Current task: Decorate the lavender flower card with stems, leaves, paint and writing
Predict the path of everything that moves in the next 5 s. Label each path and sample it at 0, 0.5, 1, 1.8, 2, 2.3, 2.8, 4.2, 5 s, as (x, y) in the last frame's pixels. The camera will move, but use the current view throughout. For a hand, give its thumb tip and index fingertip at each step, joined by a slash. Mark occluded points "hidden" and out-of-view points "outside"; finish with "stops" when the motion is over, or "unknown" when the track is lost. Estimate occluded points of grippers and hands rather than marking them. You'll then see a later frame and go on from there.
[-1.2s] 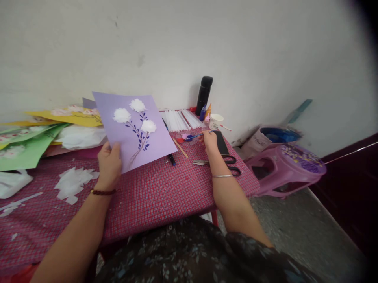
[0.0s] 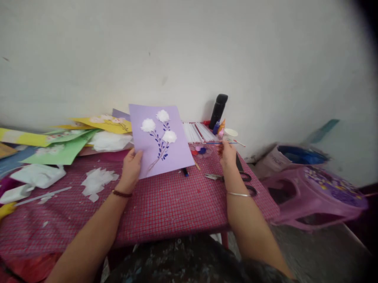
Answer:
lavender flower card: (159, 139) (176, 154) (177, 152) (176, 153) (177, 153) (177, 153) (176, 153) (176, 157) (176, 157)
blue paintbrush: (220, 143) (217, 134) (214, 137) (212, 138) (214, 134) (209, 136) (215, 137) (220, 137) (219, 136)
left hand: (144, 150)/(144, 148) (157, 157)/(157, 156) (157, 158)/(159, 159) (157, 159)/(158, 160) (157, 158)/(158, 160) (159, 159)/(158, 161) (156, 157)/(157, 157) stops
right hand: (221, 140)/(220, 141) (224, 133)/(222, 134) (220, 134)/(218, 137) (217, 133)/(213, 138) (220, 132)/(217, 135) (213, 134)/(211, 137) (223, 132)/(220, 137) (226, 136)/(224, 137) (223, 137)/(222, 136)

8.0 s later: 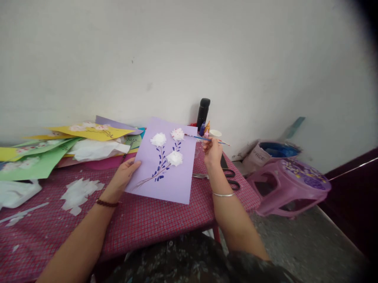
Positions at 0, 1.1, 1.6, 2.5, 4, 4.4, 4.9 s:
lavender flower card: (164, 159) (163, 159) (164, 159) (164, 159) (163, 160) (157, 148) (160, 160)
blue paintbrush: (204, 138) (204, 139) (197, 140) (194, 139) (208, 139) (208, 141) (200, 141)
left hand: (145, 162)/(143, 161) (144, 162)/(143, 161) (145, 162)/(143, 161) (146, 162)/(144, 162) (146, 163)/(144, 162) (136, 158)/(135, 156) (141, 162)/(139, 160)
right hand: (211, 136)/(208, 139) (210, 138)/(208, 139) (204, 136)/(202, 140) (199, 137)/(196, 140) (213, 134)/(209, 137) (214, 136)/(209, 139) (203, 136)/(200, 141)

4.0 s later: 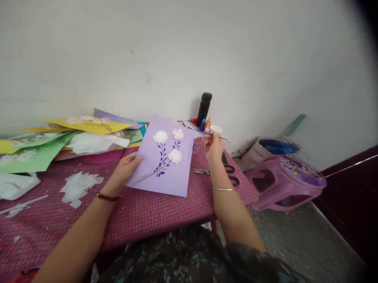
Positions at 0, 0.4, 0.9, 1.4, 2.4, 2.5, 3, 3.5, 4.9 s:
lavender flower card: (163, 155) (157, 142) (160, 155) (131, 134) (148, 144) (153, 147) (160, 155) stops
blue paintbrush: (209, 134) (209, 137) (201, 137) (198, 140) (207, 136) (205, 136) (196, 135) stops
left hand: (146, 157)/(144, 157) (136, 152)/(135, 150) (142, 156)/(139, 154) (113, 145)/(109, 145) (129, 150)/(125, 149) (134, 153)/(131, 151) (144, 157)/(142, 156) stops
right hand: (215, 130)/(210, 132) (215, 131)/(210, 135) (205, 131)/(200, 136) (204, 133)/(199, 139) (210, 131)/(207, 136) (208, 130)/(205, 135) (203, 130)/(201, 135) (200, 131)/(197, 136) (204, 134)/(201, 136)

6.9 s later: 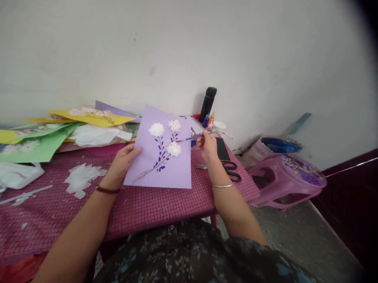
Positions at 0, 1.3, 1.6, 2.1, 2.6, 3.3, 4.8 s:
left hand: (145, 150)/(141, 150) (145, 150)/(142, 150) (145, 150)/(143, 149) (147, 151)/(145, 150) (152, 154)/(149, 154) (145, 150)/(143, 148) (145, 150)/(143, 147)
right hand: (203, 129)/(201, 134) (199, 131)/(198, 136) (200, 130)/(199, 136) (198, 132)/(196, 137) (193, 133)/(192, 139) (209, 127)/(207, 132) (198, 130)/(196, 135)

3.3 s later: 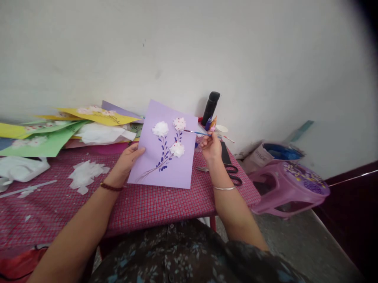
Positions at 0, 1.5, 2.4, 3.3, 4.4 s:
blue paintbrush: (203, 134) (193, 139) (196, 139) (197, 139) (193, 140)
right hand: (212, 130)/(209, 134) (201, 132)/(198, 137) (202, 130)/(200, 136) (203, 129)/(201, 136) (198, 128)/(196, 137)

